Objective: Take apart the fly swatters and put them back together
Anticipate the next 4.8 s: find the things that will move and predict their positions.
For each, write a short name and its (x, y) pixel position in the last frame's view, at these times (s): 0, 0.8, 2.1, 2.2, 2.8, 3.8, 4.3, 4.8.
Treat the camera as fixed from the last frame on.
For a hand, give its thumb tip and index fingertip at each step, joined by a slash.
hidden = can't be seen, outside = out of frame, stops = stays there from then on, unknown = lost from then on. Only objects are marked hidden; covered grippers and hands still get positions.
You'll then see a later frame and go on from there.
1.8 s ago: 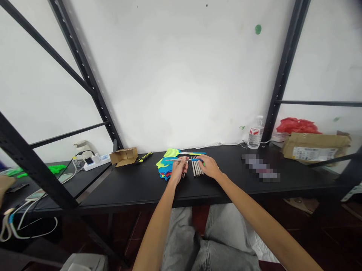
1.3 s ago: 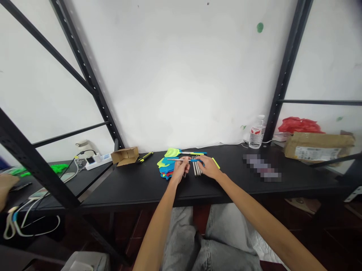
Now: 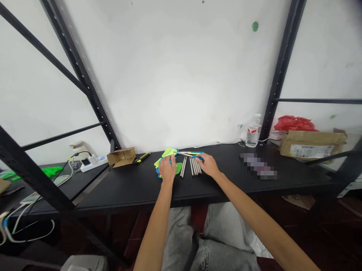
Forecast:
left hand: (174, 156)/(174, 157) (172, 163)/(170, 160) (166, 156)/(158, 154) (166, 155)/(160, 155) (167, 156)/(164, 157) stops

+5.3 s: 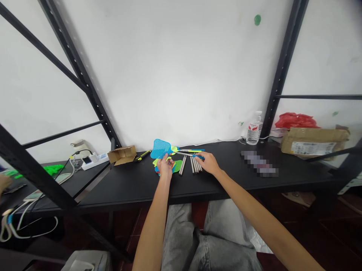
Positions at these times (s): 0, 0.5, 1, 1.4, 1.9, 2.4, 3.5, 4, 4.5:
metal telescopic rod: (188, 154) (188, 154) (188, 154) (187, 154) (184, 155) (184, 155) (181, 154) (183, 154) (184, 155)
left hand: (168, 153)/(166, 156) (169, 153)/(166, 156) (170, 153)/(168, 155) (170, 152)/(171, 155) (170, 152)/(171, 157) (172, 152)/(172, 158) (169, 152)/(169, 158) (171, 152)/(171, 159) (173, 152)/(173, 160)

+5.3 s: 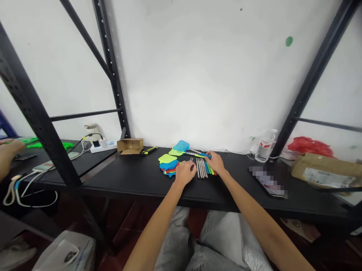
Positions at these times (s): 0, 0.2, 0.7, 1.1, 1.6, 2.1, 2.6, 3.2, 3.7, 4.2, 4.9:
yellow swatter handle: (212, 169) (212, 169) (212, 169) hidden hidden hidden (212, 164) (218, 158) (205, 164) stops
metal telescopic rod: hidden hidden hidden hidden hidden (194, 166) (195, 159) (181, 155) stops
left hand: (194, 166)/(195, 167) (197, 171)/(197, 167) (197, 170)/(196, 169) (198, 171)/(195, 171) (199, 173)/(194, 174) (198, 172)/(193, 175) (194, 165)/(192, 171) (193, 161)/(190, 159) stops
right hand: (206, 157)/(206, 155) (202, 154)/(202, 153) (208, 157)/(207, 156) (214, 165)/(213, 165) (212, 167)/(213, 168) (213, 168)/(214, 171) (214, 166)/(213, 168) (219, 160)/(217, 161) (209, 165)/(207, 165) stops

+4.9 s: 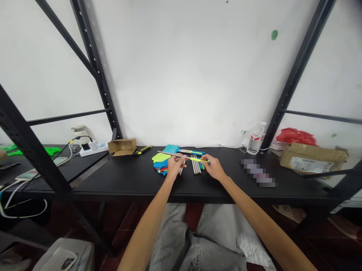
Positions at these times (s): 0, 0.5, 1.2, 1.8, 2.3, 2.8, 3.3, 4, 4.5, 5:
yellow swatter head: (161, 157) (161, 157) (161, 157) (161, 157) (161, 157) (161, 157) (161, 157) (166, 155) (162, 145) (167, 147)
metal telescopic rod: (175, 154) (175, 154) (176, 155) (179, 157) (183, 157) (183, 157) (185, 158) (191, 152) (191, 154) (190, 156)
left hand: (186, 155)/(183, 156) (186, 156)/(183, 156) (187, 156)/(183, 156) (190, 158)/(188, 157) (185, 155)/(184, 157) (186, 156)/(186, 157) (188, 158)/(186, 157) (167, 159)/(165, 159) (161, 155)/(155, 150) (170, 154)/(167, 155)

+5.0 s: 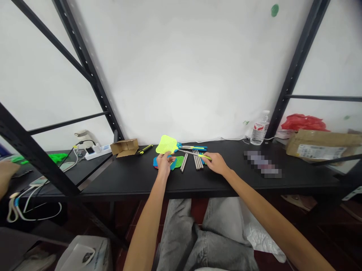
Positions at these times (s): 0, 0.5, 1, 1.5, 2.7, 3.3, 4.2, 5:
yellow swatter handle: (205, 157) (205, 157) (206, 156) (207, 157) (207, 157) (204, 152) (197, 149) (199, 148)
metal telescopic rod: (191, 152) (191, 152) (191, 152) (192, 152) (194, 153) (189, 149) (184, 148) (186, 147)
left hand: (171, 152)/(168, 152) (171, 151)/(169, 152) (172, 151)/(171, 152) (174, 152)/(174, 153) (178, 154)/(181, 161) (171, 149)/(172, 154) (185, 163)/(184, 163) (188, 164)/(185, 166)
right hand: (203, 158)/(203, 160) (203, 157)/(203, 160) (203, 157)/(204, 160) (204, 157)/(205, 162) (205, 157)/(203, 158) (207, 153)/(204, 151) (202, 148)/(202, 147) (203, 162)/(204, 161)

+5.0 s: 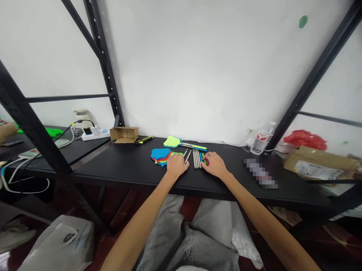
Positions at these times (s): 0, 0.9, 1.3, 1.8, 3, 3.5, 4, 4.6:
metal telescopic rod: (185, 154) (174, 145) (174, 149) (175, 148) (175, 149) (179, 151) (183, 152) (183, 151)
left hand: (187, 162)/(183, 163) (180, 148)/(180, 152) (183, 150)/(179, 150) (184, 150)/(180, 150) (185, 151)/(182, 151) (189, 154)/(187, 153) (180, 147)/(178, 150) (181, 148)/(181, 149)
right hand: (203, 162)/(204, 161) (208, 156)/(206, 155) (207, 158)/(205, 156) (211, 154)/(209, 153) (206, 157)/(204, 156) (205, 158)/(203, 157) (208, 156)/(206, 155) (208, 156)/(206, 155)

